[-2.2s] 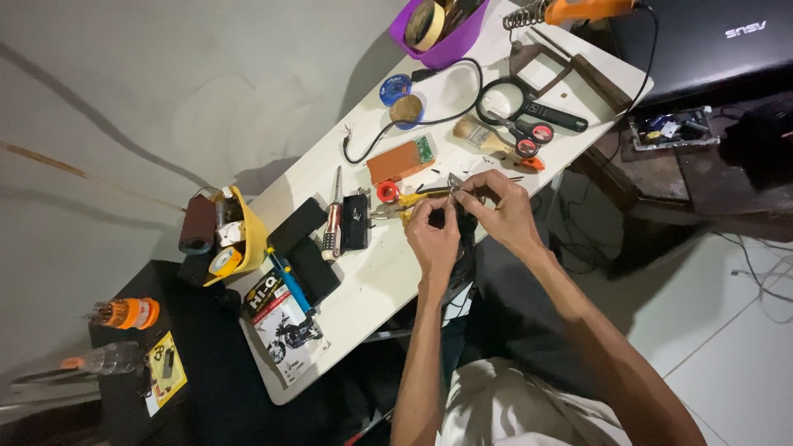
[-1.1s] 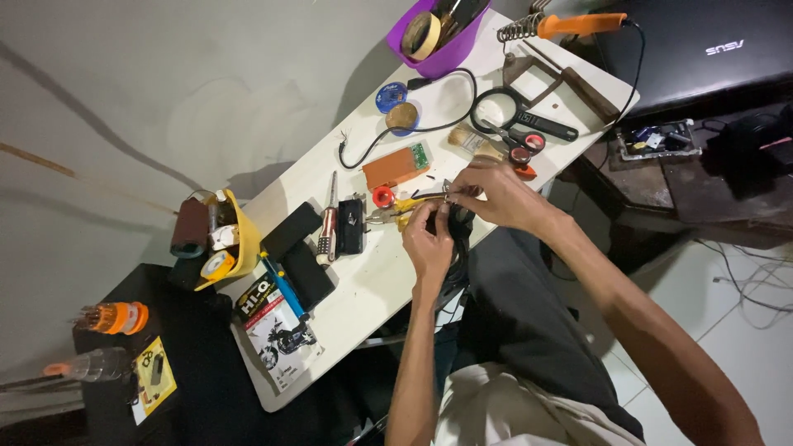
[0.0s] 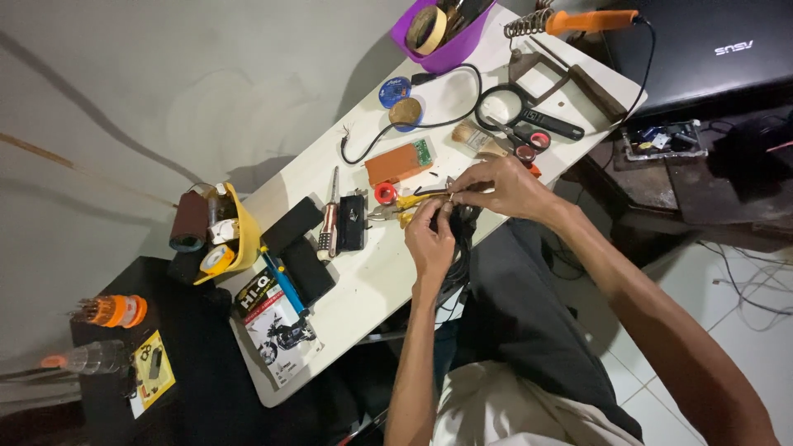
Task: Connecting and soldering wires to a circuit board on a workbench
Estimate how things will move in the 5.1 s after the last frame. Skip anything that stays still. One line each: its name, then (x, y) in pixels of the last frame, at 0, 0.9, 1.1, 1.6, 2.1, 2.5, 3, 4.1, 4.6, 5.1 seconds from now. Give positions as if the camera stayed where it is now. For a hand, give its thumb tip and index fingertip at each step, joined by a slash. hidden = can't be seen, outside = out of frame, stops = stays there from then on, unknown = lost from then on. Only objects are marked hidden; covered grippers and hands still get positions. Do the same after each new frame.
left hand: (443, 202)/(451, 204) (443, 194)/(444, 194) (440, 194)/(442, 196) (438, 197)/(442, 198) (455, 202)/(451, 202) (453, 201)/(459, 200) (461, 202)/(463, 204) (453, 202)/(455, 203) stops
right hand: (457, 198)/(447, 189) (454, 201)/(453, 193) (454, 201)/(452, 194) (454, 198)/(451, 188) (457, 190)/(454, 182) (460, 192)/(457, 185) (458, 198)/(458, 191) (462, 202)/(466, 198) (462, 193)/(464, 191) (458, 195)/(452, 184)

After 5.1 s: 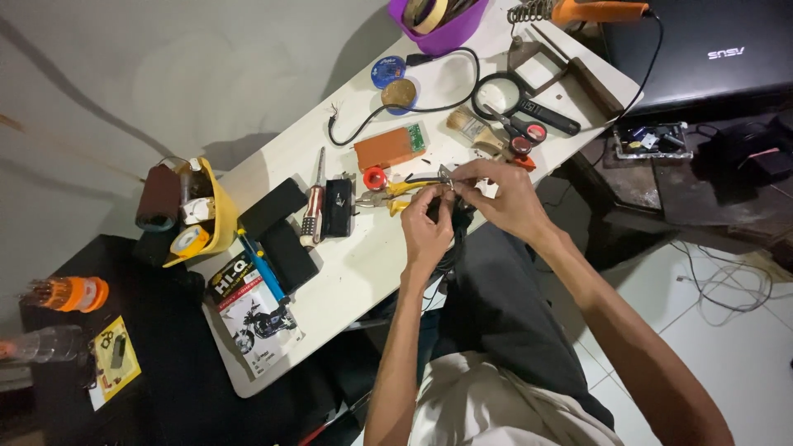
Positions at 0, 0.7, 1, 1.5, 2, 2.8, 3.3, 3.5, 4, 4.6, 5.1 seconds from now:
right hand: (456, 185)/(451, 173) (465, 189)/(467, 191) (463, 190)/(467, 204) (473, 190)/(475, 180) (463, 190)/(464, 193) (466, 186)/(469, 190) (468, 198)/(468, 183) (465, 191)/(466, 191) (464, 198)/(469, 201) (463, 188)/(464, 190) (461, 199)/(461, 199)

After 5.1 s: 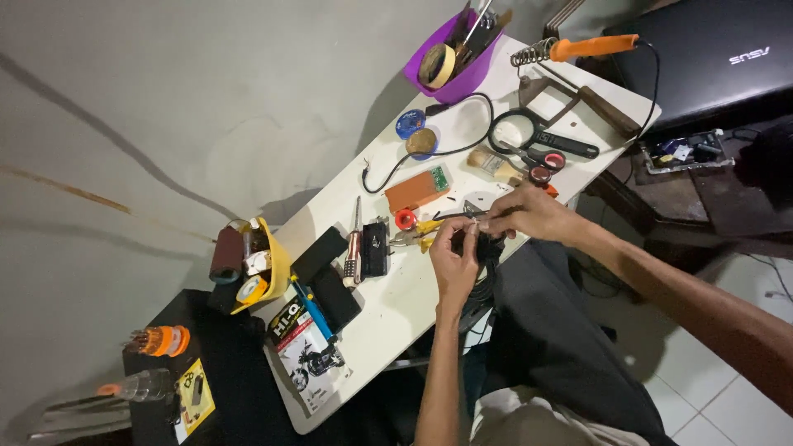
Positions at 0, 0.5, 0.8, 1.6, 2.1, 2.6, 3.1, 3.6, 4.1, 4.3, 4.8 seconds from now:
short thin wire: (478, 223) (471, 219) (475, 217) (470, 225) (549, 272) (546, 272) stops
left hand: (472, 224)/(475, 229) (470, 222)/(476, 224) (471, 220)/(477, 223) (470, 236)/(471, 229) (554, 277)/(557, 268) (546, 276)/(549, 269) (538, 276)/(541, 273) (542, 277)/(547, 278) (549, 275)/(553, 279) (547, 276)/(552, 280) (541, 278)/(548, 280)
right hand: (482, 230)/(483, 230) (486, 224)/(485, 224) (480, 222)/(488, 224) (552, 231)/(541, 249) (542, 267)/(544, 303) (542, 266)/(540, 304) (540, 271)/(541, 301) (543, 274)/(545, 302) (548, 273)/(551, 306) stops

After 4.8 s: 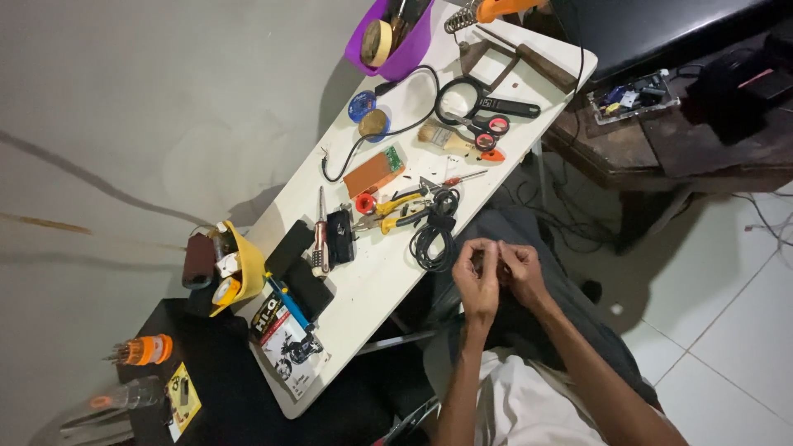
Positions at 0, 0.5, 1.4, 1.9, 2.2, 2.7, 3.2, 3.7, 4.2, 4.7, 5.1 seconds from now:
short thin wire: (497, 243) (472, 225) (424, 192) (425, 194) (418, 195) stops
left hand: (488, 244)/(497, 245) (425, 234)/(436, 234) (420, 200)/(423, 191) (420, 196)/(423, 195) (415, 197)/(417, 194) stops
right hand: (498, 240)/(508, 270) (491, 228)/(498, 261) (428, 190)/(430, 188) (434, 199)/(435, 194) (422, 200)/(423, 191) (436, 200)/(434, 197) (419, 196)/(420, 196) (434, 199)/(427, 186) (425, 197)/(423, 177) (419, 197)/(412, 195) (425, 200)/(416, 174)

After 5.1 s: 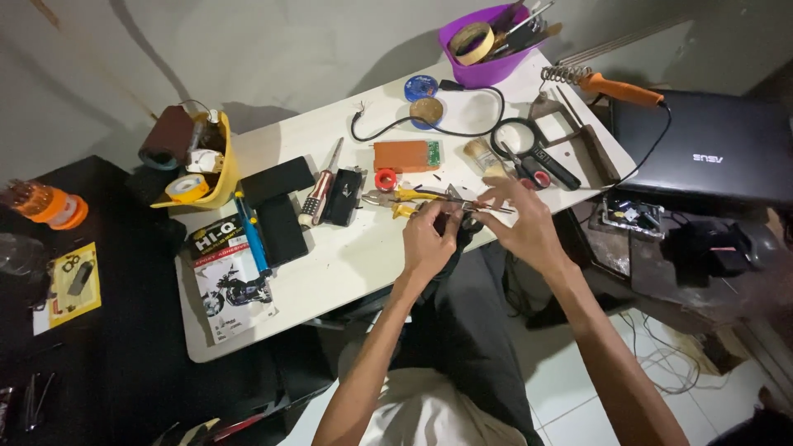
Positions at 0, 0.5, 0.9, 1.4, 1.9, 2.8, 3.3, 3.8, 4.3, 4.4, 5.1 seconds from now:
right hand: (474, 214)/(484, 187) (476, 210)/(479, 193) (470, 212)/(471, 193) (471, 201)/(459, 191) (467, 212)/(465, 196) (468, 220)/(466, 188) (474, 209)/(476, 182) (474, 209)/(467, 198) (477, 208)/(479, 197) (476, 204)/(482, 180) (473, 208)/(479, 198)

